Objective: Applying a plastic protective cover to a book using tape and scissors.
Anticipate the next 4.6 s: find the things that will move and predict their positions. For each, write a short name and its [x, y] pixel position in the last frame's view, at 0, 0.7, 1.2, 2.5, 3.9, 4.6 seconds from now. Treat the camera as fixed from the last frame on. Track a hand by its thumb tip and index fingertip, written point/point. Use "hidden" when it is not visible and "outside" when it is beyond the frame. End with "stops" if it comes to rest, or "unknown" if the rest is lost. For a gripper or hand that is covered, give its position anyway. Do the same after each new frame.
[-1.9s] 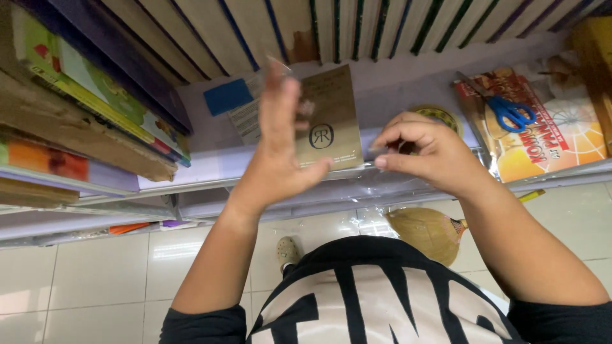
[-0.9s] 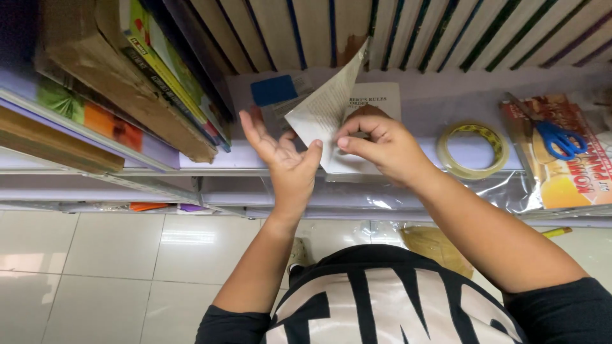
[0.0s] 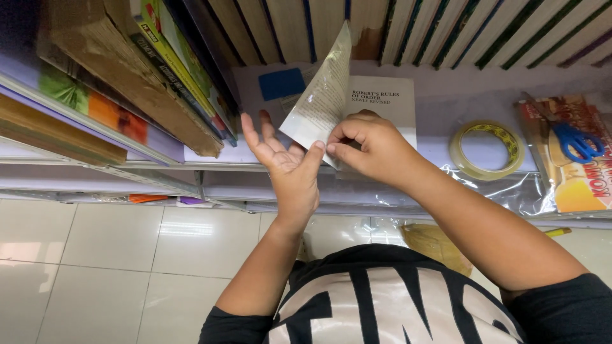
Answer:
brown paperback book in clear plastic cover: [352, 111] [351, 110] [349, 106] [359, 136] [356, 139] [374, 127]
left hand: [320, 144]/[245, 113] [323, 146]/[247, 113] [333, 154]/[253, 113] [335, 153]/[316, 173] [331, 154]/[310, 165] [391, 190]/[449, 196]
right hand: [331, 151]/[335, 144] [332, 146]/[339, 145] [316, 145]/[352, 150] [312, 112]/[302, 99] [325, 125]/[338, 106] [418, 131]/[419, 110]

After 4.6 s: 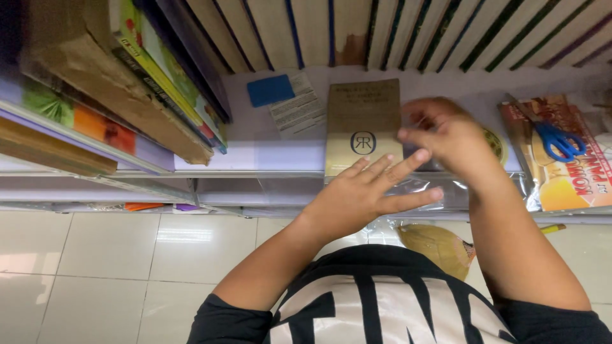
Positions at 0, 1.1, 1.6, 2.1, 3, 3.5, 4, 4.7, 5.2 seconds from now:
brown paperback book in clear plastic cover: [363, 126] [369, 121] [361, 124] [363, 124] [334, 129] [335, 123] [331, 127] [332, 122] [359, 125]
left hand: [383, 188]/[439, 192] [395, 153]/[354, 72] [385, 71]/[393, 25] [370, 45]/[375, 24] [286, 43]/[275, 35] [285, 55]/[263, 13] [290, 44]/outside [288, 47]/[265, 4] [357, 51]/[333, 5]
right hand: [407, 129]/[408, 108] [451, 135]/[449, 132] [430, 106]/[436, 78] [432, 89]/[443, 64] [328, 115]/[325, 68] [336, 68]/[333, 53] [317, 85]/[307, 46] [330, 84]/[332, 46] [378, 79]/[390, 34]

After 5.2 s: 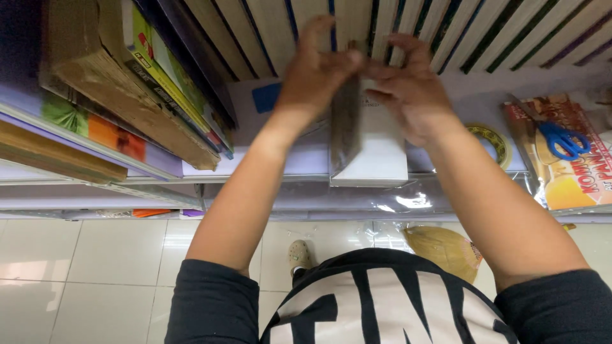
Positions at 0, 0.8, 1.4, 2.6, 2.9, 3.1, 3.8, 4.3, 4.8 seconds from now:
brown paperback book in clear plastic cover: [361, 132] [365, 131] [361, 134] [348, 122] [349, 123] [350, 124] [351, 123] [362, 133] [332, 140]
left hand: [357, 60]/[332, 18] [375, 200]/[410, 151] [365, 196]/[369, 150] [338, 172]/[305, 140] [340, 174]/[309, 144] [342, 176]/[311, 143] [339, 173]/[309, 143] [371, 206]/[395, 171] [270, 179]/[295, 152]
right hand: [378, 87]/[389, 43] [422, 124]/[411, 121] [431, 143]/[441, 122] [369, 181]/[377, 181] [369, 179]/[371, 180] [363, 183]/[370, 176] [366, 164]/[366, 151] [469, 110]/[484, 90] [412, 162]/[386, 133]

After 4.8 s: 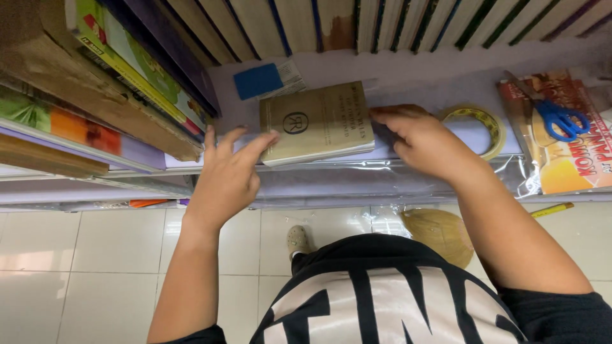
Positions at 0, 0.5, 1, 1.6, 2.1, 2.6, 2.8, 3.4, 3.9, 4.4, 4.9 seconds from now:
brown paperback book in clear plastic cover: [317, 122] [321, 115] [334, 116] [335, 111] [335, 111] [334, 115] [335, 116] [342, 112] stops
left hand: [254, 164]/[278, 135] [329, 167]/[340, 113] [303, 142]/[339, 122] [383, 193]/[384, 172] [328, 154]/[322, 103] [327, 177]/[347, 128] [328, 168]/[345, 134] [344, 168]/[348, 136] [331, 167]/[352, 132] [342, 167]/[356, 146] [345, 164]/[373, 145]
right hand: [400, 144]/[374, 114] [385, 154]/[383, 138] [348, 203]/[351, 189] [390, 194]/[394, 152] [421, 172]/[425, 168] [400, 165]/[419, 111] [406, 153]/[415, 105] [386, 206]/[370, 198] [384, 206]/[371, 195] [380, 210]/[368, 198] [378, 205]/[366, 199]

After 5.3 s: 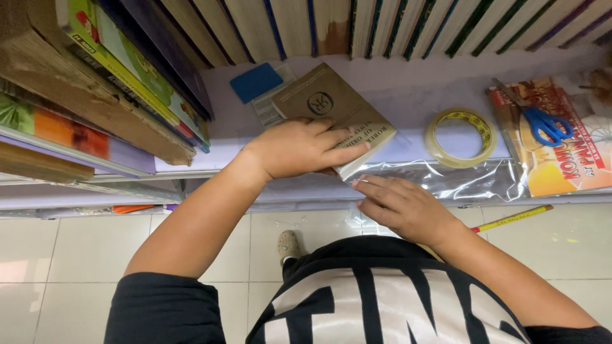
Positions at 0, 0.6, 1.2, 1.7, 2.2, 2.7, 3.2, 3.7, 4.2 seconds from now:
brown paperback book in clear plastic cover: [334, 115] [334, 115] [333, 114] [336, 110] [338, 109] [341, 106] [369, 86] stops
left hand: [338, 169]/[369, 148] [349, 174]/[376, 161] [349, 159]/[372, 153] [346, 160]/[377, 146] [350, 163]/[383, 148] [349, 175]/[347, 152] [355, 172]/[358, 123] [357, 167]/[353, 117] [357, 169]/[352, 123]
right hand: [367, 211]/[362, 202] [372, 204]/[366, 194] [369, 205]/[365, 194] [368, 214]/[357, 206] [372, 207]/[353, 192] [372, 196]/[370, 173] [375, 163]/[383, 139] [364, 148]/[369, 144] [367, 145]/[367, 141]

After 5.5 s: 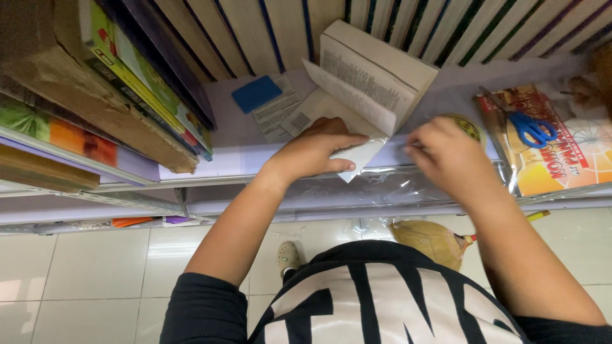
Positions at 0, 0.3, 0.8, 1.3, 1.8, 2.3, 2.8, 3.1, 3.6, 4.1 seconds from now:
roll of clear tape with yellow core: [459, 134] [451, 141] [458, 139] [477, 157] [467, 152] [503, 159] [530, 168] [523, 161] [543, 161] [530, 168]
left hand: [353, 172]/[367, 143] [349, 171]/[365, 133] [394, 179]/[397, 145] [445, 197]/[416, 111] [393, 131]/[453, 171] [460, 201]/[440, 124] [455, 222]/[452, 126] [455, 203]/[446, 129] [456, 188]/[458, 163] [446, 187]/[446, 175]
right hand: [408, 153]/[411, 145] [441, 161]/[450, 145] [459, 167]/[462, 160] [453, 207]/[463, 190] [475, 185]/[477, 168] [475, 196]/[471, 157] [456, 219]/[494, 136] [464, 214]/[468, 169] [460, 197]/[467, 176] [446, 202]/[457, 179]

